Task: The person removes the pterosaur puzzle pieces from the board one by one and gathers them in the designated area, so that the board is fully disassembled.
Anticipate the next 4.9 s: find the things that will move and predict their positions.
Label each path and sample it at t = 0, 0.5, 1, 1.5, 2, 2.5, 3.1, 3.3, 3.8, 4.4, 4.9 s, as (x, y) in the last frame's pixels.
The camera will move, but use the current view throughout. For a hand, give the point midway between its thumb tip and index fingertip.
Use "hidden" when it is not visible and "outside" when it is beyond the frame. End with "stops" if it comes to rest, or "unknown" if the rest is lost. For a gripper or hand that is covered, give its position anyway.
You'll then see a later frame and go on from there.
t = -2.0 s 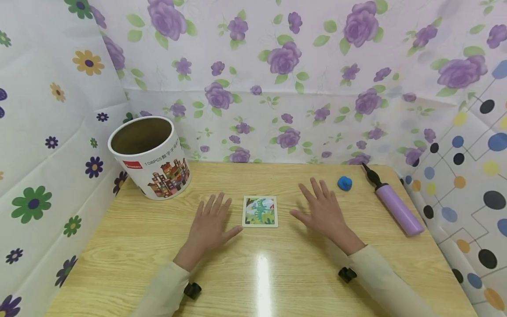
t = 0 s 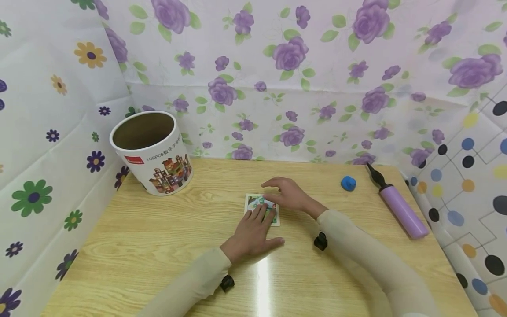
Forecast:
puzzle corner piece with dark foliage: (252, 199) (252, 199) (252, 199) (252, 199) (252, 199) (253, 198) (252, 198) (255, 195) (278, 190) (289, 194) (290, 195)
right hand: (259, 190) (249, 194) (249, 199) (248, 200) (248, 199) (248, 199) (250, 194) (254, 190) (276, 184) (287, 187) (287, 190)

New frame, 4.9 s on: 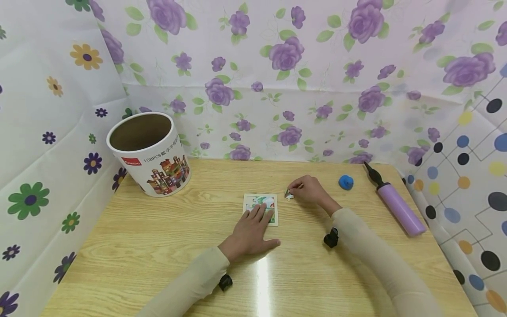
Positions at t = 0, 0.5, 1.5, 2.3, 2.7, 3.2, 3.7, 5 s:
puzzle edge piece with teal markings: (261, 200) (261, 200) (261, 200) (261, 200) (259, 200) (258, 199) (259, 198) (298, 195)
right hand: (285, 189) (285, 189) (263, 190) (251, 197) (251, 199) (251, 199) (254, 194) (293, 189)

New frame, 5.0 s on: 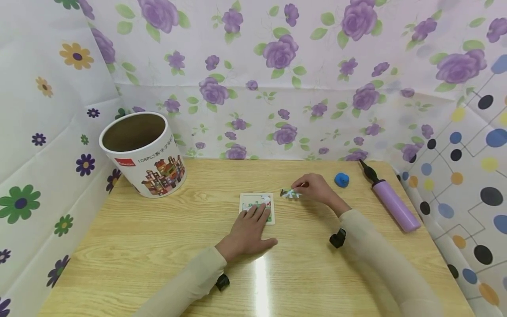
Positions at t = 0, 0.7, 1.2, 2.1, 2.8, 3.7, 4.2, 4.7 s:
puzzle corner piece with red markings: (267, 200) (267, 200) (267, 200) (267, 200) (267, 201) (266, 200) (279, 197) (300, 195)
right hand: (289, 188) (295, 189) (293, 188) (265, 192) (260, 199) (262, 195) (276, 190) (296, 189)

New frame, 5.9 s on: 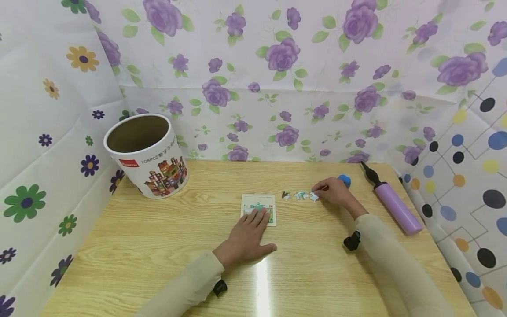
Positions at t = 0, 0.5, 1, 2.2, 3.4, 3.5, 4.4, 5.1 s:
pale blue puzzle edge piece: (248, 209) (248, 209) (248, 209) (248, 209) (249, 210) (250, 209) (270, 203) (287, 205)
right hand: (309, 190) (307, 188) (287, 191) (247, 202) (244, 204) (244, 204) (266, 195) (282, 199)

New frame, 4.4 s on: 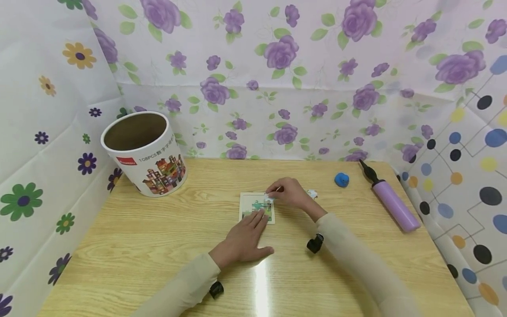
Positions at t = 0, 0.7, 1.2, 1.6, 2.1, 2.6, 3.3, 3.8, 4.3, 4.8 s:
pale blue puzzle edge piece: (269, 201) (286, 204) stops
right hand: (264, 193) (281, 197) (281, 201) (280, 201) (273, 198) (262, 199) (253, 201) stops

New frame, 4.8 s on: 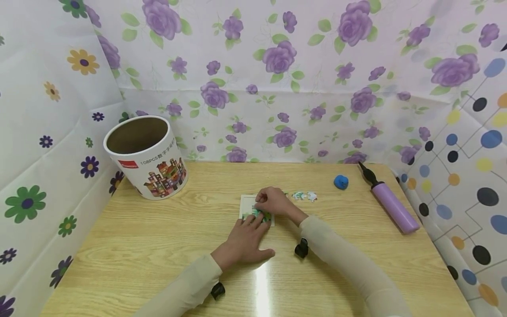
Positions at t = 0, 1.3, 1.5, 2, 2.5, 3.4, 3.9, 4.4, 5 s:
teal pterosaur body puzzle piece: (257, 210) (292, 205) (297, 207) (300, 210) (300, 210) hidden hidden hidden hidden
right hand: (253, 203) (289, 196) (292, 198) (295, 201) (290, 198) (263, 201) (260, 207) (260, 206) (267, 200)

